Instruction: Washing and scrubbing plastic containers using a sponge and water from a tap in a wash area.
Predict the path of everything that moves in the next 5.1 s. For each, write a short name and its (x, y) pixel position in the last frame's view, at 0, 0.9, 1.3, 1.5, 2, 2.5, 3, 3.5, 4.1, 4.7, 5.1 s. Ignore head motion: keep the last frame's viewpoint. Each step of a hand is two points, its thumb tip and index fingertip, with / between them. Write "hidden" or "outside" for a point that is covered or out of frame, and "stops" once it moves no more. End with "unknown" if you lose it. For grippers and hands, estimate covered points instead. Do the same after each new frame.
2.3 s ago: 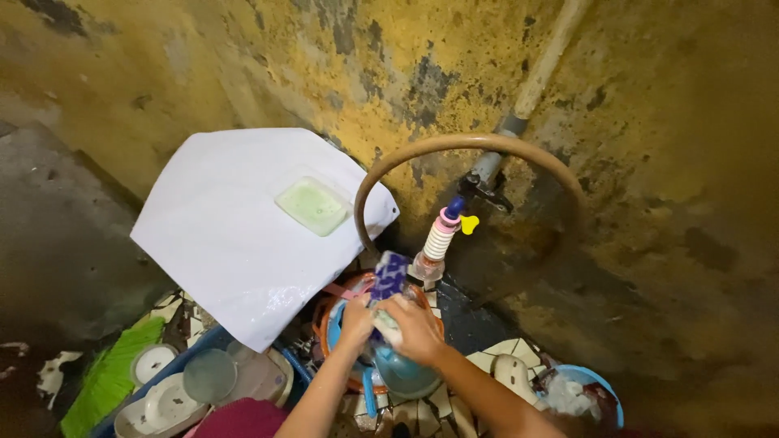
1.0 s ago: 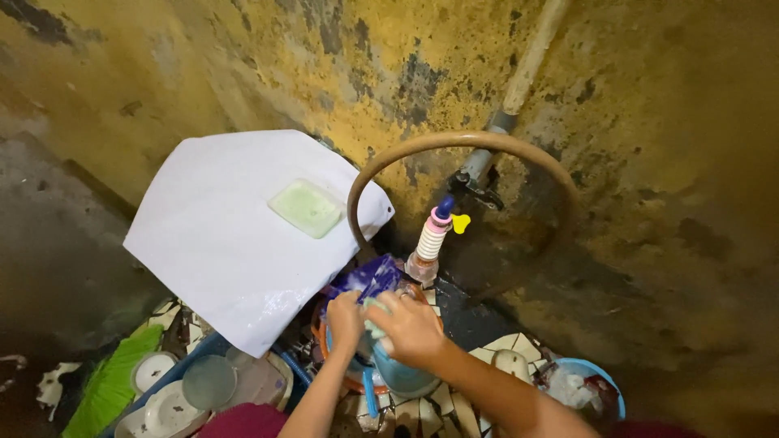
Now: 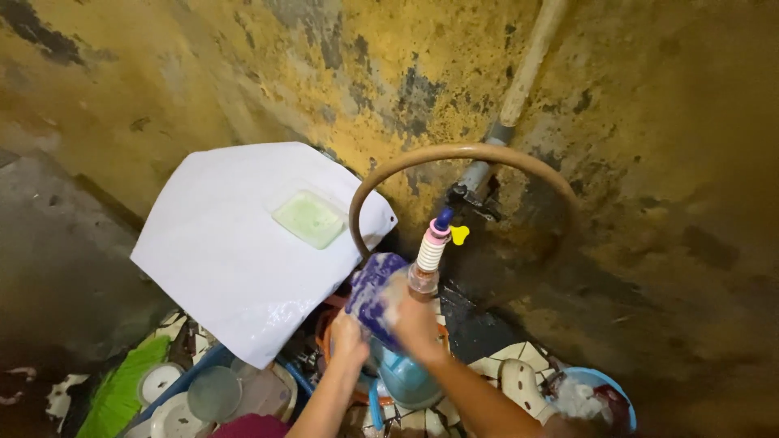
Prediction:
purple plastic lunch box: (379, 298) (386, 311) (394, 325) (384, 299) (374, 302) (409, 311) (391, 298) (402, 301) (385, 293) (406, 295) (400, 307)
pale green scrubbing sponge: (392, 302) (426, 298) (390, 323) (372, 336) (428, 317) (444, 322) (408, 320) (404, 280) (395, 298) (386, 340) (416, 311)
left hand: (361, 300)/(362, 301) (353, 314)/(357, 309) (369, 316)/(383, 313) (361, 317)/(367, 319) (342, 312)/(344, 305) (359, 318)/(366, 318) (380, 296)/(355, 275) (387, 307)/(368, 279) (352, 299)/(336, 262) (379, 300)/(366, 269) (396, 300)/(393, 270)
right hand: (390, 299)/(392, 285) (413, 295)/(421, 296) (412, 275)/(426, 275) (364, 341)/(361, 329) (426, 311)/(440, 306) (421, 322)/(417, 308) (410, 341)/(398, 314) (405, 289)/(415, 258) (412, 329)/(390, 312) (394, 341)/(379, 333) (422, 313)/(419, 301)

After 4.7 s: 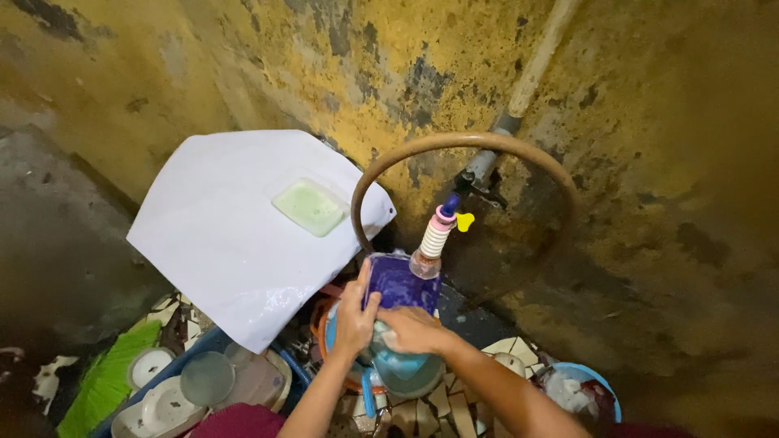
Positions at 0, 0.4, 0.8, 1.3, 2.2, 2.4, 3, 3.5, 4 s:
purple plastic lunch box: (403, 288) (396, 300) (399, 312) (397, 291) (402, 297) (404, 303) (412, 319) (382, 305) (400, 308)
pale green scrubbing sponge: (382, 332) (412, 306) (405, 300) (401, 319) (501, 217) (480, 208) (427, 210) stops
black tap handle: (464, 183) (464, 183) (464, 183) (464, 183) (455, 181) (442, 177) (437, 180) stops
left hand: (376, 293)/(364, 262) (393, 293)/(390, 263) (400, 313)/(387, 282) (385, 302)/(367, 269) (374, 280)/(363, 271) (382, 286)/(367, 275) (400, 318)/(371, 303) (378, 321)/(387, 305) (385, 312)/(365, 307)
right hand: (390, 334)/(375, 325) (417, 308)/(414, 296) (409, 270)/(407, 277) (387, 307)/(376, 289) (485, 213)/(457, 186) (459, 217)/(437, 189) (415, 221)/(427, 195) stops

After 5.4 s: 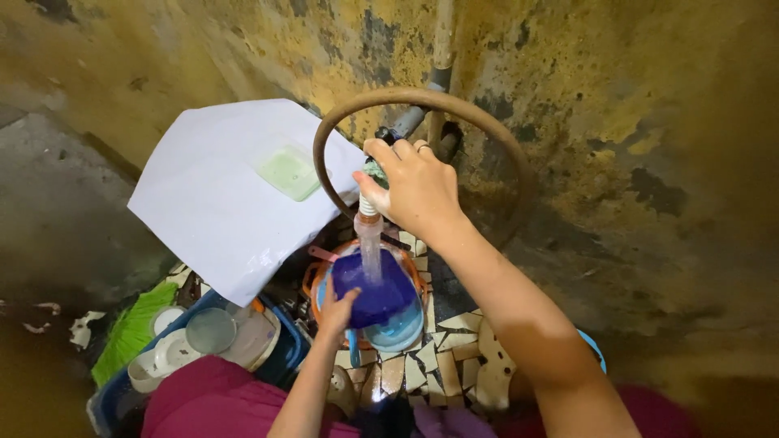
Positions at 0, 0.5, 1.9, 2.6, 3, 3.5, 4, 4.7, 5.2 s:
purple plastic lunch box: (372, 287) (388, 271) (290, 194) (288, 179) (302, 192) (345, 225) (317, 228) (304, 240) (305, 241)
pale green scrubbing sponge: (375, 170) (377, 173) (422, 168) (425, 210) (403, 244) (444, 219) (401, 244) (375, 261) (367, 269)
left hand: (362, 286)/(333, 274) (384, 280)/(403, 269) (276, 226)/(246, 188) (281, 229)/(213, 178) (302, 250)/(253, 197) (297, 252)/(286, 206) (276, 265)/(298, 235) (253, 246)/(268, 245) (265, 243)/(281, 240)
right hand: (359, 176)/(372, 150) (360, 178)/(373, 152) (418, 145)/(402, 133) (402, 201)/(412, 178) (384, 225)/(388, 211) (435, 223)/(421, 199) (378, 235)/(397, 236) (352, 263)/(378, 265) (347, 272)/(369, 272)

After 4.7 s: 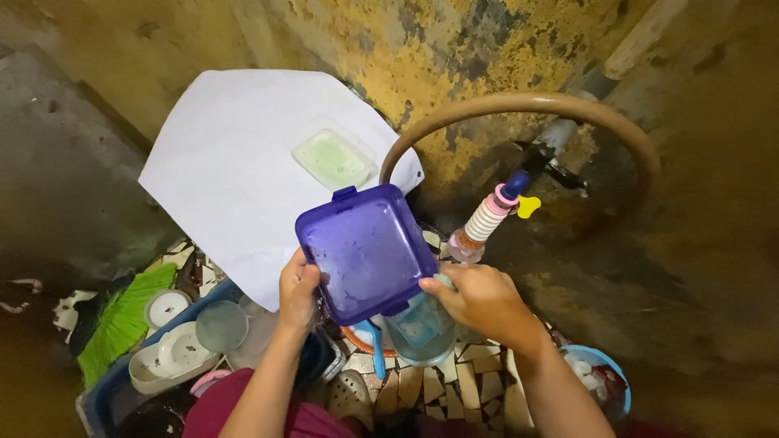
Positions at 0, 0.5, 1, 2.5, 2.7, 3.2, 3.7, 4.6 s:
purple plastic lunch box: (366, 253) (361, 250) (373, 289) (364, 274) (353, 257) (349, 250) (355, 258) (369, 256)
pale green scrubbing sponge: (443, 283) (432, 291) (460, 293) (423, 256) (419, 264) (409, 251) (399, 270) (412, 257)
left hand: (315, 259)/(323, 253) (317, 249)/(328, 245) (335, 294)/(339, 265) (364, 290)/(341, 246) (344, 279)/(328, 243) (332, 264)/(336, 242) (340, 265)/(352, 242) (350, 265)/(353, 244)
right hand: (420, 285)/(442, 286) (411, 293)/(431, 293) (434, 289)/(441, 266) (408, 272)/(406, 256) (411, 252)/(413, 227) (407, 233)/(411, 231) (395, 275)/(389, 257) (420, 243)/(425, 235)

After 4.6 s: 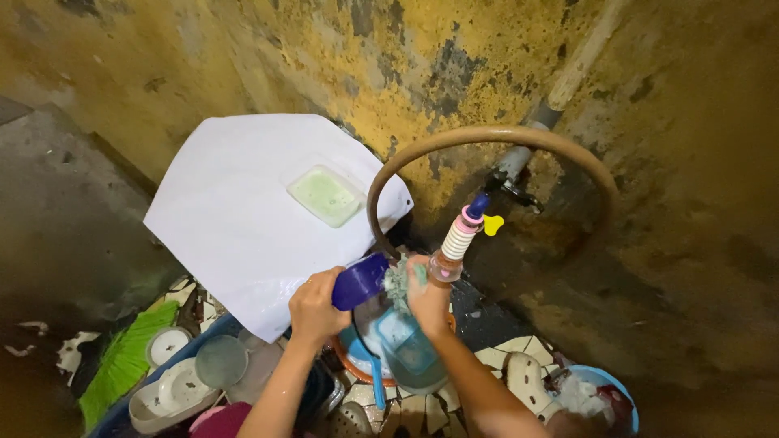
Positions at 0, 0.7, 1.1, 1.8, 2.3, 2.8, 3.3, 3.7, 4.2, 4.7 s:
pale green scrubbing sponge: (403, 281) (422, 282) (407, 295) (394, 296) (418, 281) (409, 285) (414, 282) (410, 279) (401, 287) (397, 293)
left hand: (342, 291)/(344, 270) (344, 288)/(339, 267) (343, 289)/(345, 270) (350, 297)/(343, 270) (340, 301)/(340, 271) (350, 294)/(343, 269) (348, 298)/(337, 271) (355, 299)/(344, 272) (354, 294)/(337, 268) (337, 278)/(326, 273)
right hand: (410, 267)/(414, 259) (422, 287)/(417, 267) (394, 290)/(396, 284) (394, 286)/(390, 280) (411, 282)/(414, 258) (407, 290)/(402, 271) (412, 271)/(424, 269) (401, 286)/(411, 271) (390, 280)/(403, 280) (391, 286)/(401, 281)

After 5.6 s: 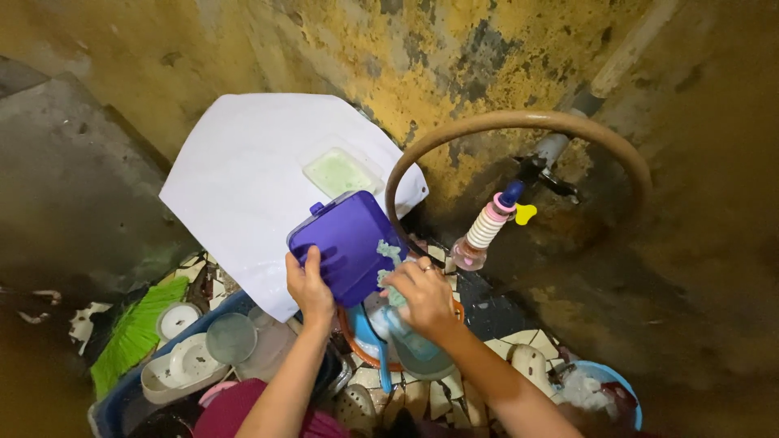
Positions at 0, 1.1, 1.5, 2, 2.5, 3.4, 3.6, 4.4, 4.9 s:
purple plastic lunch box: (347, 247) (353, 241) (362, 240) (381, 246) (389, 250) (387, 255) (380, 255) stops
pale green scrubbing sponge: (392, 277) (428, 283) (427, 296) (435, 306) (436, 301) (425, 296) (421, 293) (413, 309) hidden
left hand: (316, 246)/(314, 254) (323, 238)/(321, 236) (335, 240)/(327, 243) (353, 237)/(351, 244) (356, 242)/(357, 251) (359, 247)/(362, 255) (352, 251)/(354, 259) (338, 231)/(350, 254) (333, 247)/(359, 256)
right hand: (396, 289)/(388, 284) (415, 287)/(426, 265) (411, 297)/(413, 292) (424, 296)/(427, 293) (437, 311)/(423, 289) (424, 295)/(421, 276) (403, 293)/(417, 265) (391, 301)/(398, 307) (386, 322)/(390, 333)

